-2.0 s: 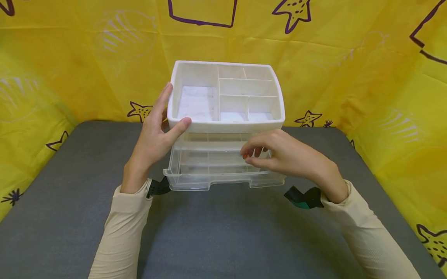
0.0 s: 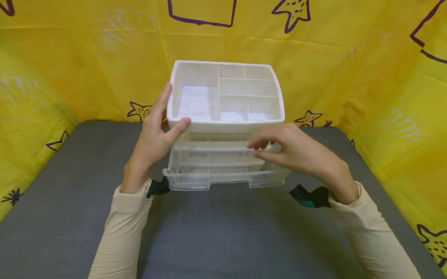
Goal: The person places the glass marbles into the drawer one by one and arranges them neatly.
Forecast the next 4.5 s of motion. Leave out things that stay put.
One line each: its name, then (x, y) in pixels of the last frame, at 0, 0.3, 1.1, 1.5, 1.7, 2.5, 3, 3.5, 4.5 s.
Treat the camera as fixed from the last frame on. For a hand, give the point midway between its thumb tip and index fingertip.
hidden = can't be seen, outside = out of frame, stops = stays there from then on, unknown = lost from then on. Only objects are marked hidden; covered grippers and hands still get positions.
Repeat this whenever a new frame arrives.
right hand: (250, 156) (258, 152) (279, 148) (286, 148) (289, 148) (293, 157) (293, 160) (295, 162) (293, 168)

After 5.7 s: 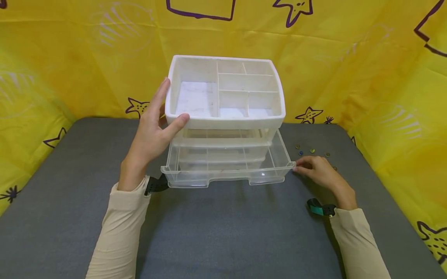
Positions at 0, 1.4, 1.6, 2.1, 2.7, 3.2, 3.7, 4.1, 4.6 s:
yellow-green glass marble: (296, 164) (296, 153) (294, 151) (295, 145) (294, 138) (283, 138) (269, 141) (259, 145) (248, 151)
right hand: (293, 169) (293, 157) (293, 155) (293, 149) (291, 142) (280, 144) (267, 145) (254, 149) (245, 155)

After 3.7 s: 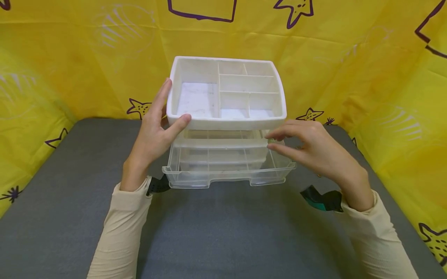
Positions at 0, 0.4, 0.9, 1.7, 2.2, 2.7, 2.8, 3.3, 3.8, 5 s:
yellow-green glass marble: (270, 141) (260, 145) (249, 151) (244, 159) (243, 163) (232, 167) stops
right hand: (268, 146) (255, 149) (245, 156) (242, 165) (243, 167) (244, 163) (246, 161) (268, 150) (283, 149) (307, 161)

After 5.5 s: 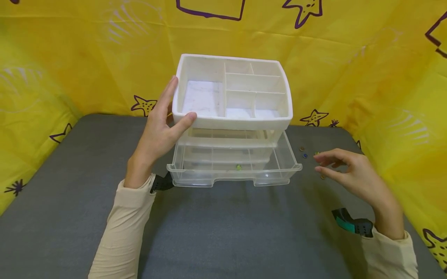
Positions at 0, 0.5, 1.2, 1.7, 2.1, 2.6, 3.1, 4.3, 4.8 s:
amber glass marble: (323, 177) (323, 177) (323, 177) (323, 177) (323, 177) (323, 177) (321, 179) (319, 168) (319, 167)
right hand: (316, 166) (316, 168) (317, 171) (319, 173) (320, 177) (321, 178) (319, 182) (316, 171) (315, 169)

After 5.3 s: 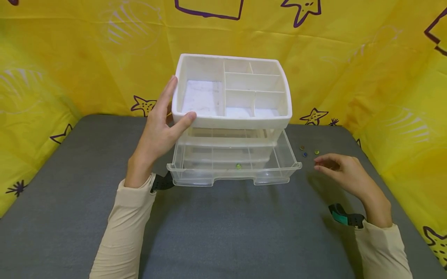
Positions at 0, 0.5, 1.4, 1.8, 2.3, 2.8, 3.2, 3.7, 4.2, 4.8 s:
amber glass marble: (317, 164) (319, 161) (315, 151) (315, 145) (314, 140) (307, 135) (300, 134) (284, 138) (268, 143) (250, 149)
right hand: (315, 167) (316, 165) (313, 155) (313, 150) (312, 145) (305, 141) (297, 141) (282, 145) (264, 150) (245, 155)

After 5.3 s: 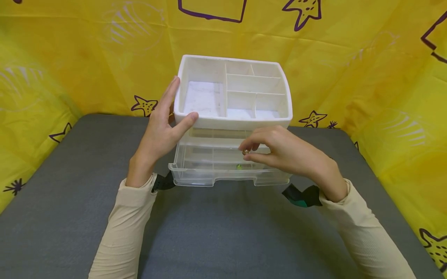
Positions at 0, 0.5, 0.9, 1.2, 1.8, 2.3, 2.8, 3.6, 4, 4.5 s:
amber glass marble: (245, 153) (244, 157) (244, 160) (243, 161) (241, 163) hidden hidden hidden hidden hidden
right hand: (241, 159) (240, 164) (240, 165) (240, 166) (248, 156) (262, 149) (275, 145) (291, 142) stops

